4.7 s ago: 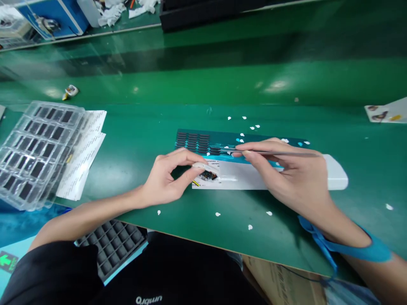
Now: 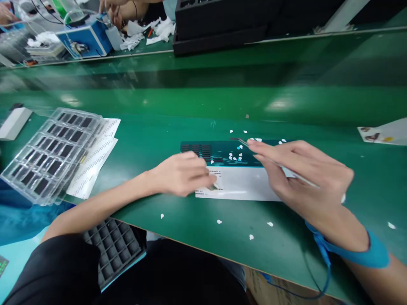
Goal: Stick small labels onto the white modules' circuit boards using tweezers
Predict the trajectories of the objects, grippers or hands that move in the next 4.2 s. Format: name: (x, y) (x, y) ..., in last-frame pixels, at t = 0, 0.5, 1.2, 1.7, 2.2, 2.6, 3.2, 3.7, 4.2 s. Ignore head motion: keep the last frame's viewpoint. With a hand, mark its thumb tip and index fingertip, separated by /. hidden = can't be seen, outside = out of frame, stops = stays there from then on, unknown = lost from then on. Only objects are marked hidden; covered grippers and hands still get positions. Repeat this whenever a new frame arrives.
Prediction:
white module with yellow battery: (215, 181) (169, 136) hidden (177, 154) (185, 161) (184, 154) (181, 153) (158, 107) (136, 96)
metal tweezers: (280, 164) (267, 178) (242, 217) (236, 218) (247, 219) (255, 216) (257, 219) (247, 213) (246, 206)
left hand: (212, 190)/(211, 189) (184, 137)/(186, 135) (210, 163)/(199, 163) (207, 168)/(207, 165) (209, 174)/(211, 168) (218, 179)/(214, 168) (210, 174)/(211, 166) (170, 126)/(162, 105) (198, 179)/(208, 168)
right hand: (262, 152)/(253, 140) (253, 163)/(244, 155) (241, 200)/(214, 193) (227, 201)/(211, 194) (224, 195)/(211, 192) (228, 192)/(211, 188) (230, 199)/(210, 186) (231, 192)/(218, 189) (234, 189)/(213, 179)

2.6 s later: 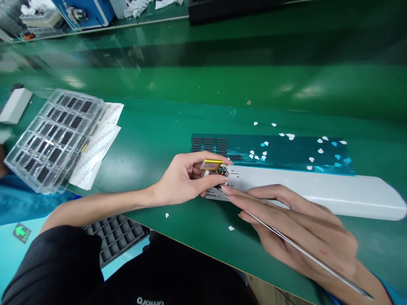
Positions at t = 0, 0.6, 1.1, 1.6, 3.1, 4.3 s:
white module with yellow battery: (217, 169) (213, 171) (165, 92) (105, 84) stops
metal tweezers: (289, 241) (292, 245) (276, 232) (275, 224) (266, 199) (270, 202)
blue film sheet with black labels: (270, 153) (270, 153) (270, 153) (270, 153) (258, 93) (201, 10)
left hand: (239, 185)/(232, 169) (228, 177)/(228, 166) (180, 113)/(172, 87) (210, 178)/(223, 166) (212, 107)/(215, 96) (174, 42)/(178, 59)
right hand: (248, 200)/(230, 197) (250, 208)/(230, 194) (253, 201)/(238, 198) (258, 198)/(234, 186) (259, 193)/(235, 177) (263, 193)/(237, 176)

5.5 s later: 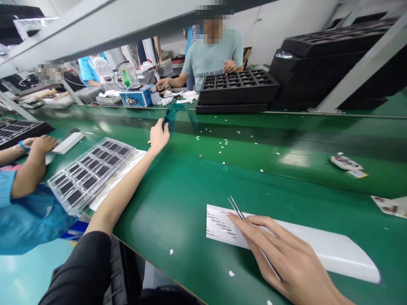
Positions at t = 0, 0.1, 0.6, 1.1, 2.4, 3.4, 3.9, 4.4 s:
metal tweezers: (254, 238) (254, 238) (254, 238) (253, 238) (253, 240) (249, 280) (256, 285) (277, 260)
blue film sheet with black labels: (178, 114) (182, 126) (180, 118) (183, 122) (180, 117) (250, 190) (271, 205) (268, 212)
white label backing sheet: (293, 236) (293, 236) (293, 236) (293, 236) (293, 236) (293, 236) (293, 236) (267, 233)
left hand: (167, 126)/(168, 125) (169, 132)/(169, 131) (167, 128)/(168, 126) (171, 134)/(169, 132) (169, 124)/(167, 130) (220, 197)/(211, 196) (222, 206)/(225, 203) (224, 208)/(220, 198)
right hand: (253, 233)/(233, 210) (252, 233)/(231, 210) (253, 234)/(234, 212) (253, 233)/(230, 212) (255, 235)/(233, 214) (257, 295)/(221, 269) (248, 284)/(223, 264) (258, 240)/(245, 235)

